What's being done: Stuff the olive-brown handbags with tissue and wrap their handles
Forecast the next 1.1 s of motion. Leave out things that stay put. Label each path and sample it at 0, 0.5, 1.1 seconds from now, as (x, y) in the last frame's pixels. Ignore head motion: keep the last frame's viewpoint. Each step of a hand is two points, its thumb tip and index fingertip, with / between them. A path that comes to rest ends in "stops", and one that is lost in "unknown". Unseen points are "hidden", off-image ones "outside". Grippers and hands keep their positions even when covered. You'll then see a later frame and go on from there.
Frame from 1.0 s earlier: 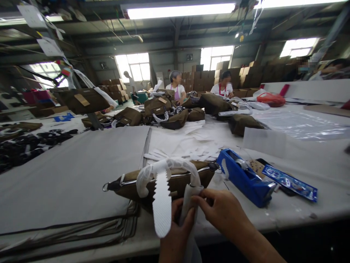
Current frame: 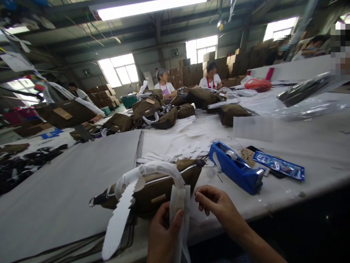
right hand: (195, 192)/(195, 197) (198, 195)/(197, 194) (190, 213)/(185, 205)

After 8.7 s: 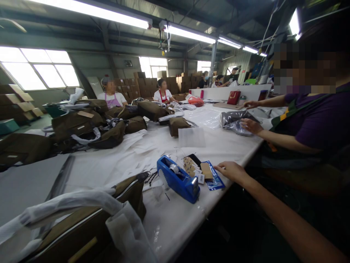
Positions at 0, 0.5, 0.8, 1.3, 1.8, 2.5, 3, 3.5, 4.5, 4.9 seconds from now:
olive-brown handbag with serrated foam tie: (87, 234) (87, 234) (87, 234) (96, 240) (91, 241) (96, 238) (101, 233) (101, 233) (103, 233) (102, 229)
brown cardboard hang tag: (206, 170) (208, 171) (197, 193) outside outside outside outside outside outside outside
right hand: (213, 166)/(215, 170) (203, 156)/(205, 158) (213, 148)/(214, 154) outside outside outside outside outside outside outside

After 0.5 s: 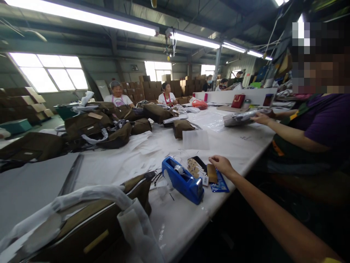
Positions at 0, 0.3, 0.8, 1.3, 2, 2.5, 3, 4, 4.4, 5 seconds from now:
olive-brown handbag with serrated foam tie: (90, 229) (90, 229) (105, 234) (101, 235) (104, 232) (110, 228) (109, 228) (111, 229) (110, 224) (111, 223)
brown cardboard hang tag: (212, 173) (202, 194) outside outside outside outside outside outside outside outside
right hand: (208, 159)/(209, 161) (218, 150)/(219, 156) (94, 259)/outside outside outside outside/(73, 262) outside/(74, 252) outside (74, 262)/(78, 262) outside/(77, 262)

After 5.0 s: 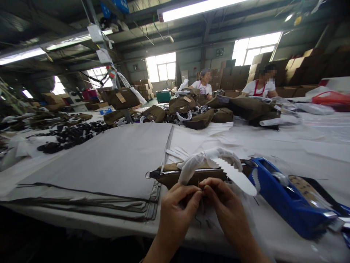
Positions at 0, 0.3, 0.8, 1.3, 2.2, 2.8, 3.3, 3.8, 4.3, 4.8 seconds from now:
brown cardboard hang tag: (201, 205) (199, 202) (196, 202) (196, 203) (193, 201) (195, 203) stops
left hand: (196, 191)/(200, 192) (193, 192)/(197, 192) (190, 194)/(195, 193) (191, 195)/(196, 195) (188, 190)/(191, 191) (193, 197)/(197, 197) stops
right hand: (205, 188)/(203, 186) (204, 190)/(202, 186) (202, 190)/(203, 184) (203, 192)/(201, 187) (202, 188)/(196, 183) (201, 194)/(199, 190) (197, 197)/(197, 196) (197, 197)/(197, 195) (198, 196)/(195, 192) (196, 196)/(194, 191)

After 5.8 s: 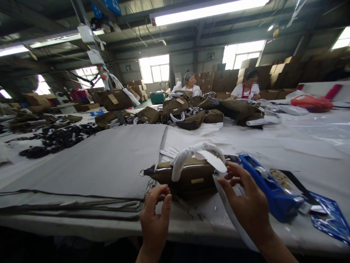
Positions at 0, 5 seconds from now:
left hand: (166, 195)/(165, 187) (205, 160)/(206, 159)
right hand: (222, 177)/(229, 164) (198, 106)/(199, 107)

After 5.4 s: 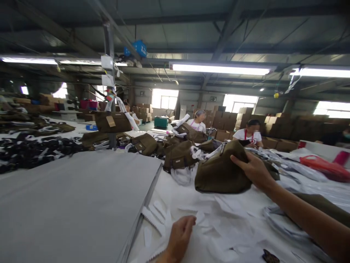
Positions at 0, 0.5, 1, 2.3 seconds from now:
olive-brown handbag with wrapped handles: (223, 172) outside outside outside
left hand: (193, 221)/(197, 219) (198, 199)/(222, 212) outside outside/(178, 247)
right hand: (231, 156)/(232, 156) outside outside outside

